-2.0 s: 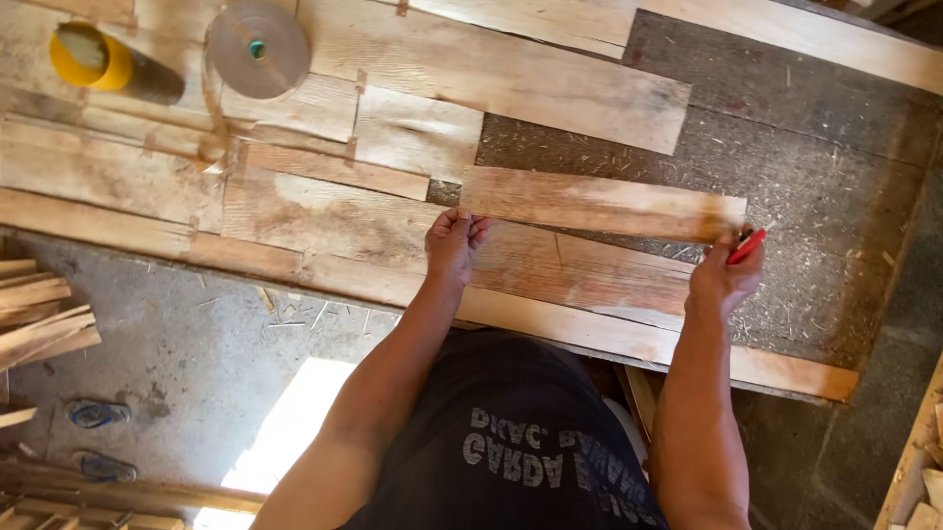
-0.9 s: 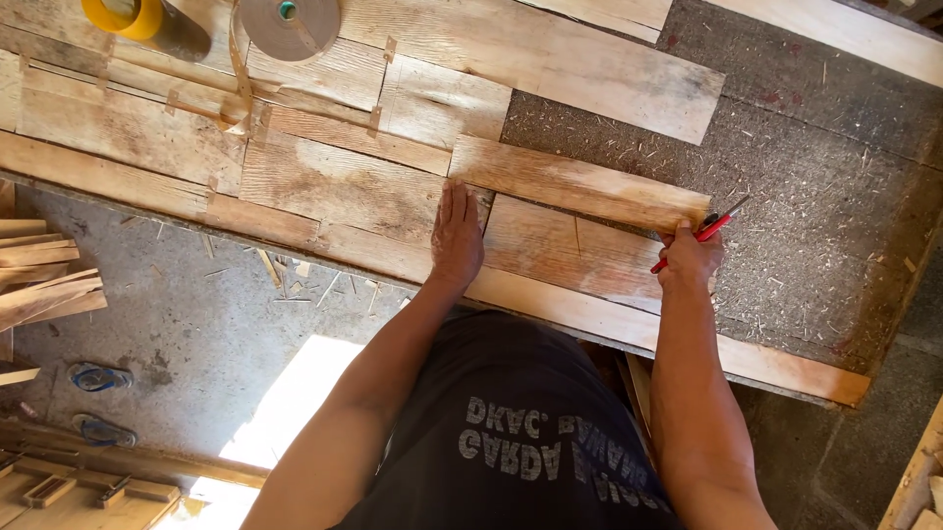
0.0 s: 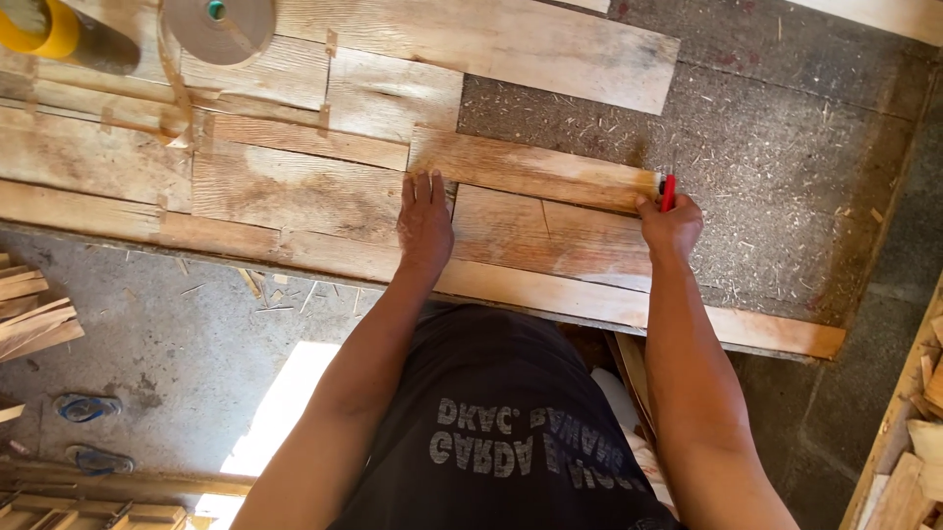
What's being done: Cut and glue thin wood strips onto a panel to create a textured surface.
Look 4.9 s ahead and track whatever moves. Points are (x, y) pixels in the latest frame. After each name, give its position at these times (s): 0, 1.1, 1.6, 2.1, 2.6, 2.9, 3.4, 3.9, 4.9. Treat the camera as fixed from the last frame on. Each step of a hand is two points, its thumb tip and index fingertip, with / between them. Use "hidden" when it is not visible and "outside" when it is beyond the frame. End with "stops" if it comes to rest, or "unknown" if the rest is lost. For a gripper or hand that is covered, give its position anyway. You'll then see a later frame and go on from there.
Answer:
red utility knife: (667, 191) (657, 189) (659, 189) (654, 185) (590, 161) (454, 158) (423, 155) (423, 154) (431, 138)
thin wood strip: (533, 169) (529, 170) (529, 170) (525, 169) (495, 168) (525, 178) (517, 180) (516, 179) (521, 165)
left hand: (442, 207)/(434, 170) (470, 213)/(458, 171) (470, 213)/(458, 172) (466, 213)/(456, 173) (461, 216)/(449, 177) (457, 218)/(447, 174) (442, 219)/(443, 173) (438, 217)/(441, 174) (452, 208)/(414, 177)
right hand: (640, 198)/(657, 206) (630, 205)/(653, 210) (630, 206)/(653, 211) (626, 205)/(654, 207) (584, 169)/(594, 154) (466, 168)/(459, 152) (440, 164)/(424, 143) (442, 162)/(426, 143) (455, 149)/(442, 133)

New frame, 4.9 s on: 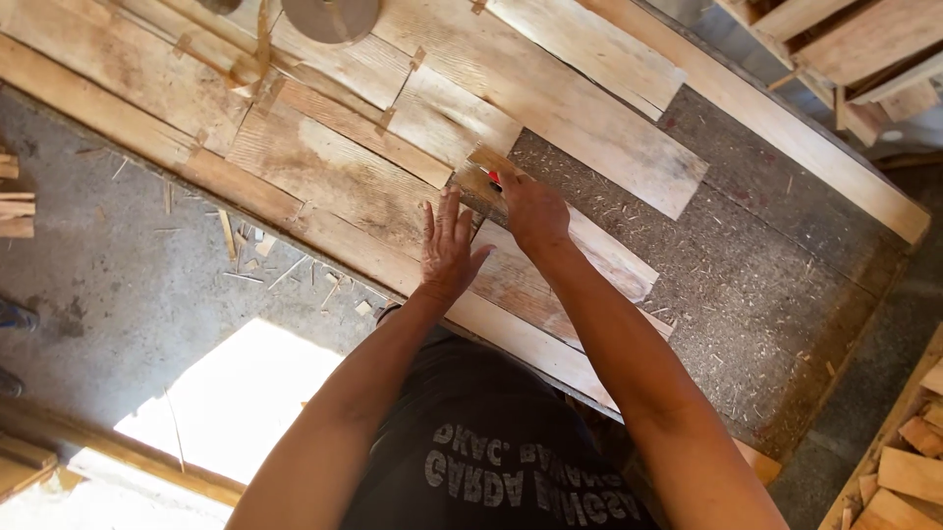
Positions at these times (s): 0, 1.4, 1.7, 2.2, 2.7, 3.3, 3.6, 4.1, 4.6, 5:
red utility knife: (495, 180) (761, 190) (744, 186) (733, 191) (722, 194) (716, 201) (713, 206) (706, 219) (696, 231) (687, 245)
thin wood strip: (569, 228) (692, 254) (689, 252) (686, 252) (679, 249) stops
left hand: (493, 247)/(469, 209) (652, 286)/(666, 245) (618, 318)/(654, 284) (619, 312)/(649, 283) (610, 310)/(646, 279) stops
right hand: (514, 196)/(506, 179) (750, 223)/(774, 191) (729, 217)/(760, 189) (716, 220)/(743, 195) (706, 225)/(735, 199) (694, 233)/(724, 206) (698, 243)/(723, 216) (693, 256)/(713, 226) (685, 268)/(702, 240) (666, 275)/(691, 251)

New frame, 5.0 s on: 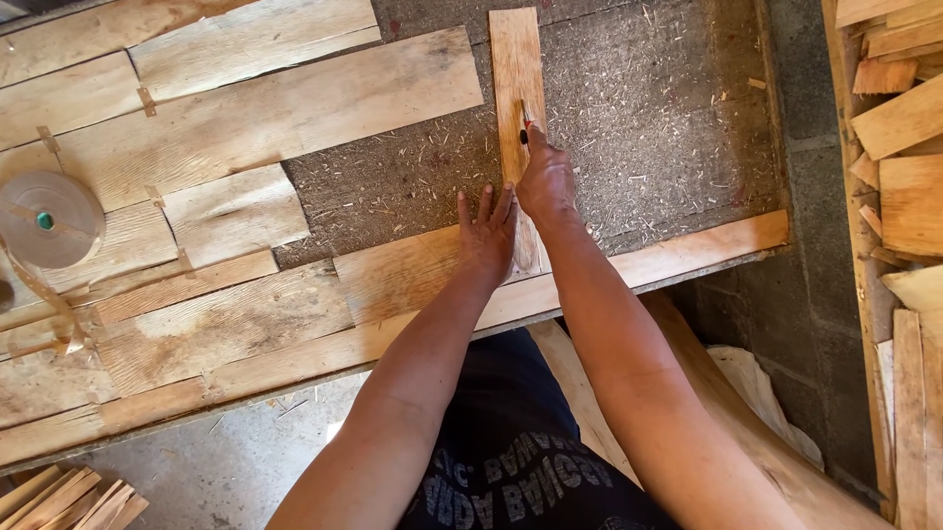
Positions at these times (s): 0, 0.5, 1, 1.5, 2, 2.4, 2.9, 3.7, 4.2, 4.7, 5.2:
red utility knife: (526, 130) (525, 148) (527, 176) (528, 193) (531, 214) (532, 230) (535, 249) (538, 281) (537, 289) stops
left hand: (501, 245)/(514, 197) (499, 254)/(515, 197) (502, 254)/(513, 200) (505, 256)/(512, 199) (513, 274)/(511, 199) (508, 279)/(512, 199) (504, 269)/(510, 198) (512, 276)/(511, 199) (501, 253)/(523, 204) (501, 247)/(523, 201) (504, 255)/(524, 200)
right hand: (531, 173)/(536, 130) (526, 188)/(537, 147) (533, 205)/(536, 172) (535, 228)/(537, 193) (535, 250)/(541, 215) (540, 263)/(542, 230) (542, 283)/(543, 248) (544, 315)/(546, 278) (543, 326)/(544, 286) (545, 327)/(545, 290) (547, 333)/(548, 294)

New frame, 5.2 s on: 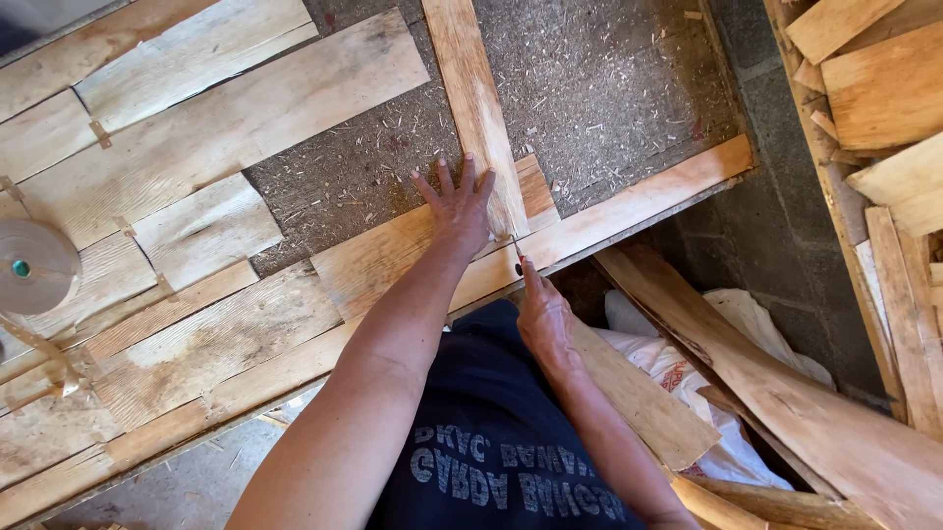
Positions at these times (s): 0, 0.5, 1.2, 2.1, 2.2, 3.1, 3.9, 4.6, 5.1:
red utility knife: (520, 261) (519, 164) (482, 110) (508, 214) (510, 222) (518, 259) (519, 264) (569, 235) (603, 119)
left hand: (481, 227)/(492, 171) (483, 222)/(491, 171) (472, 217)/(488, 171) (489, 240)/(494, 170) (473, 228)/(498, 176) (477, 232)/(498, 177) (480, 232)/(497, 179) (481, 215)/(490, 174) (476, 191)/(462, 156)
right hand: (534, 296)/(529, 259) (524, 183)/(522, 149) (503, 145)/(497, 111) (521, 237)/(518, 211) (523, 246)/(519, 219) (531, 291)/(525, 258) (531, 293)/(525, 261) (569, 255)/(578, 225) (580, 154)/(604, 116)

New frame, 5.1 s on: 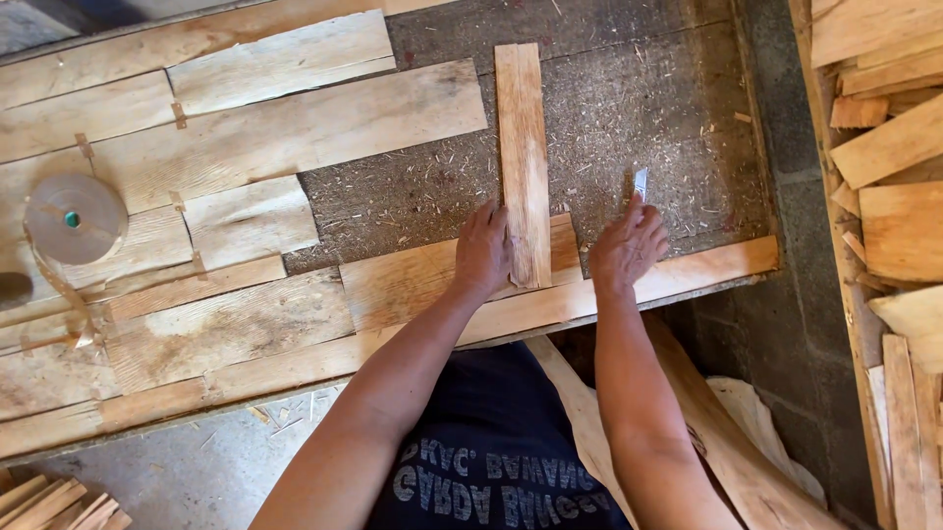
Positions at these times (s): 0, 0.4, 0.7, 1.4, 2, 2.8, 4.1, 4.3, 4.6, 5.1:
red utility knife: (638, 199) (641, 233) stops
thin wood strip: (523, 165) (520, 167) (532, 151) (500, 155) (407, 244) (408, 247) (421, 236) stops
thin wood strip: hidden hidden hidden (238, 213) (183, 296) (194, 303) stops
left hand: (507, 241)/(500, 206) (514, 219)/(509, 202) (526, 199)/(527, 196) (278, 242)/(246, 242) (239, 316)/(177, 327) (330, 301)/(311, 279) (334, 293)/(315, 269) stops
right hand: (610, 225)/(638, 195) (533, 197)/(548, 188) (534, 194)/(530, 195) (529, 211)/(541, 176) (432, 251)/(420, 227) (433, 253)/(425, 227) (544, 207)/(546, 202) stops

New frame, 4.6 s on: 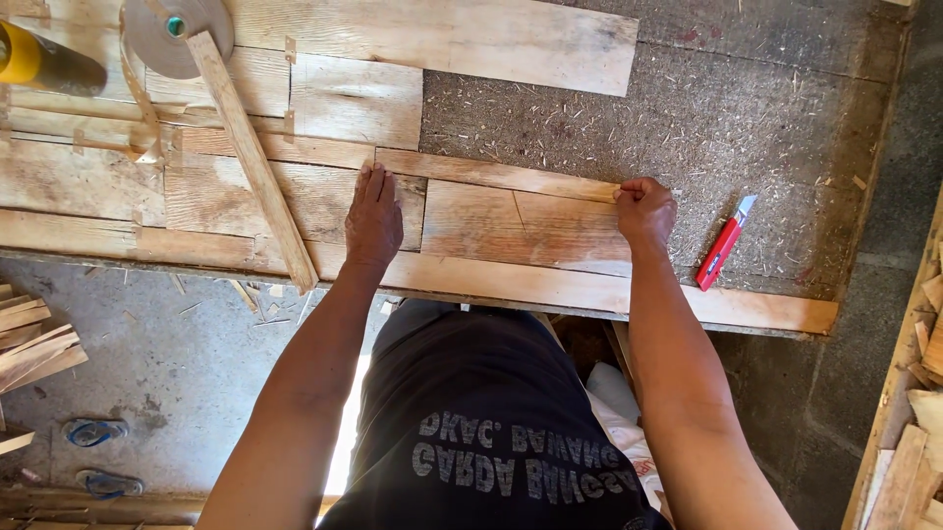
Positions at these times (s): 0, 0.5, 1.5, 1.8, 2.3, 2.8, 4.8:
thin wood strip: (252, 162) (252, 162) (241, 157) (236, 149) (228, 77) (222, 36) (268, 22)
left hand: (397, 203)/(388, 173) (397, 203)/(388, 175) (309, 209)/(240, 194) (279, 212)/(215, 197) (253, 135)/(184, 111) (309, 115)/(247, 80) (387, 260)/(378, 238)
right hand: (618, 193)/(624, 189) (619, 190)/(623, 187) (631, 229)/(643, 214) (616, 251)/(625, 236) (585, 270)/(599, 259) (553, 297)/(561, 290) unknown

